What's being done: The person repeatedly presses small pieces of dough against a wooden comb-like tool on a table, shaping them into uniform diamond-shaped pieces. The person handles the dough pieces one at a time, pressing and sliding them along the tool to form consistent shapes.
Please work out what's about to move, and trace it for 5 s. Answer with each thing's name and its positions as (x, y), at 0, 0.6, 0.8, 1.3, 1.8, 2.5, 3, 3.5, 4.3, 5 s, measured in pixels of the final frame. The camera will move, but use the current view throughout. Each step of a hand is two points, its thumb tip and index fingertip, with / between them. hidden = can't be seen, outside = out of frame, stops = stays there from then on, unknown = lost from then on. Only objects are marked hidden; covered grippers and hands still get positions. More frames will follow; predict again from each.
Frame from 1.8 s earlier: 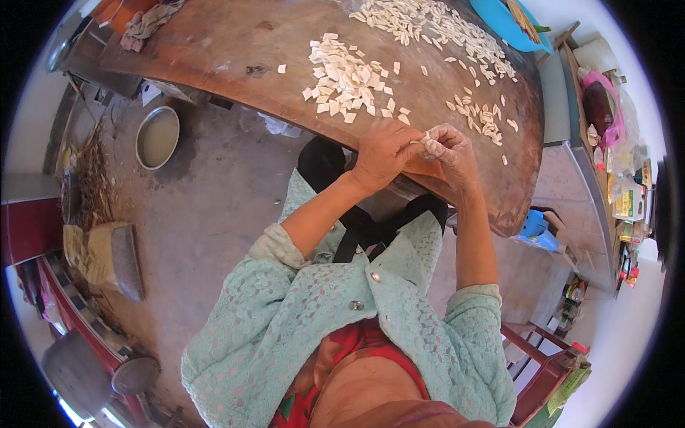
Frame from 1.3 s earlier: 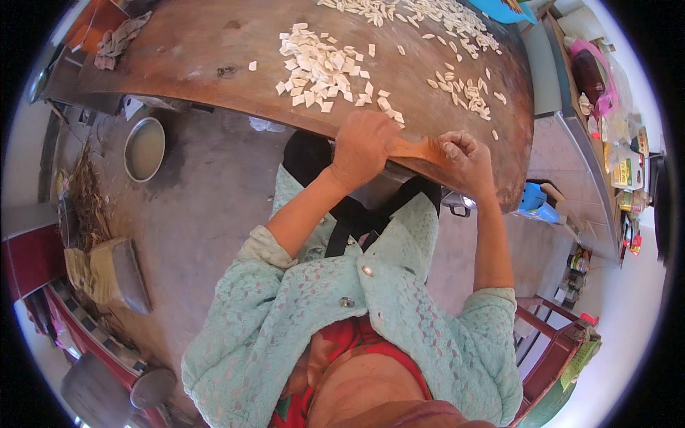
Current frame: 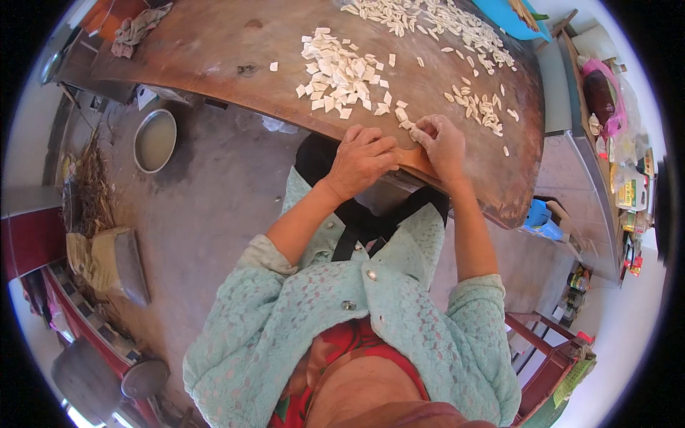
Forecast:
small dough piece: (413, 134) (424, 134) (425, 135) (454, 116) hidden hidden hidden hidden hidden hidden
small dough piece: hidden hidden hidden (425, 136) (425, 136) (425, 136) (425, 135) (440, 143) (434, 144) hidden
right hand: (414, 132)/(420, 127) (424, 128)/(429, 123) (424, 126)/(429, 121) (455, 116)/(451, 114) (434, 151)/(449, 150) (439, 129)/(440, 122) (425, 133)/(432, 130) (441, 143)/(446, 141) (434, 139)/(451, 136) (403, 103)/(408, 97)

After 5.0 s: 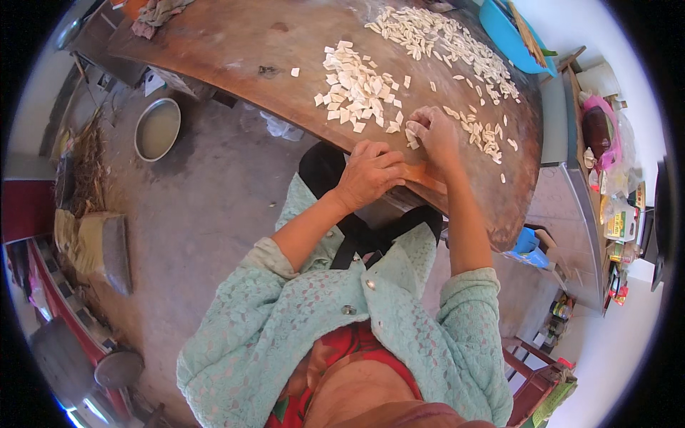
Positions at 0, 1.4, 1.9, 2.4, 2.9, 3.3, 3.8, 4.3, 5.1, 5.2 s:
small dough piece: (413, 144) (410, 139) (430, 176) (433, 170) hidden hidden hidden hidden hidden hidden
small dough piece: hidden hidden (416, 145) (416, 145) (413, 144) (432, 175) (433, 170) hidden hidden hidden
small dough piece: hidden hidden (410, 133) (410, 133) (410, 133) (410, 133) (410, 133) (408, 132) (434, 170) (435, 168)
right hand: (412, 124)/(417, 118) (411, 135)/(415, 129) (431, 173)/(433, 168) (437, 161)/(451, 155) (417, 146)/(423, 143) (431, 174)/(439, 172) (446, 154)/(449, 156) (410, 137)/(418, 134) (432, 169)/(455, 169) (433, 167)/(455, 166)

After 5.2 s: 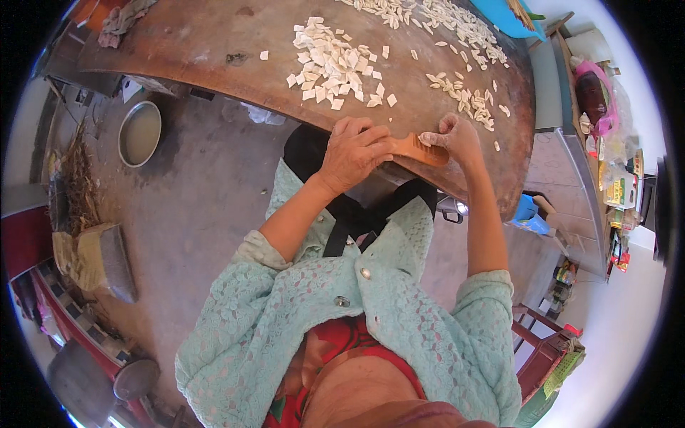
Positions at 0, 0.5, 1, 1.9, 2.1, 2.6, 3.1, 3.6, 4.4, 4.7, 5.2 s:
small dough piece: (392, 100) (392, 100) (406, 116) (415, 118) (429, 63) hidden hidden hidden hidden hidden hidden
small dough piece: hidden hidden hidden hidden hidden (385, 74) (410, 114) (416, 122) (425, 146) (426, 141) hidden
left hand: (388, 160)/(392, 147) (390, 160)/(392, 146) (389, 159)/(391, 145) (389, 160)/(393, 146) (389, 161)/(392, 149) (390, 162)/(391, 150) (389, 160)/(394, 149) (404, 140)/(400, 123) (390, 133)/(392, 123) (395, 159)/(396, 145) (393, 162)/(394, 146)
right hand: (422, 139)/(445, 136) (432, 111)/(430, 107) (409, 118)/(418, 115) (417, 118)/(419, 117) (413, 82)/(412, 76) (385, 67)/(383, 58) (411, 122)/(415, 111) (419, 129)/(424, 124) (423, 146)/(427, 141) (424, 140)/(446, 141) (429, 116)/(434, 113)

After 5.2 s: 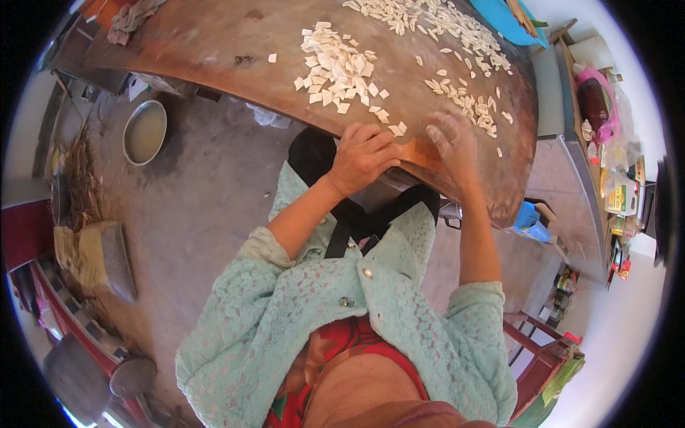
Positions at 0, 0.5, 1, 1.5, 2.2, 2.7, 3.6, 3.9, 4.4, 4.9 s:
small dough piece: (402, 127) (414, 122) (418, 147) hidden hidden hidden hidden hidden hidden hidden
small dough piece: (395, 131) (395, 131) (395, 131) (395, 131) (420, 156) (422, 147) hidden hidden hidden hidden
small dough piece: (382, 116) (382, 116) (382, 116) (382, 116) (382, 116) (382, 116) (419, 152) (422, 140) hidden hidden
small dough piece: hidden hidden hidden hidden hidden hidden (383, 113) (383, 113) (383, 113) (397, 120)
right hand: (432, 122)/(437, 118) (414, 120)/(417, 121) (417, 145)/(434, 139) (420, 120)/(424, 114) (420, 156)/(430, 154) (436, 128)/(437, 130) (422, 147)/(427, 143) (422, 138)/(434, 134) (430, 119)/(428, 115) (399, 120)/(407, 119)

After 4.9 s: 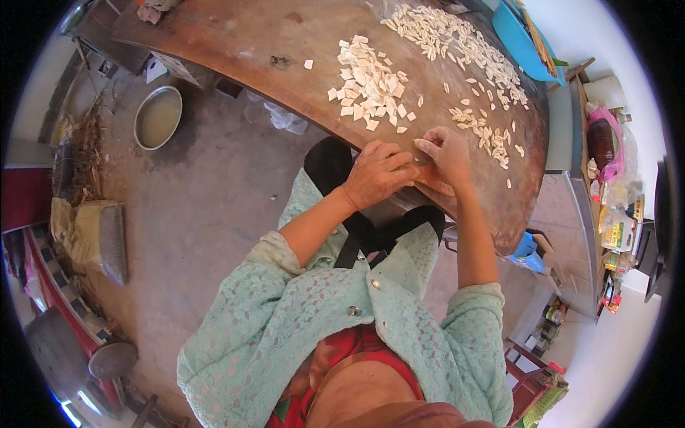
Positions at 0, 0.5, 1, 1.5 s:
wooden comb: (428, 177) (428, 177) (431, 175) (416, 166)
small dough piece: (418, 142) (433, 167) hidden hidden
small dough piece: (401, 129) (401, 129) (401, 129) (419, 150)
left hand: (408, 185)/(416, 171) (408, 185)/(413, 172) (406, 183)/(412, 171) (390, 175)/(397, 160)
right hand: (419, 142)/(427, 142) (437, 162)/(450, 163) (434, 137)/(435, 130) (418, 150)/(425, 150)

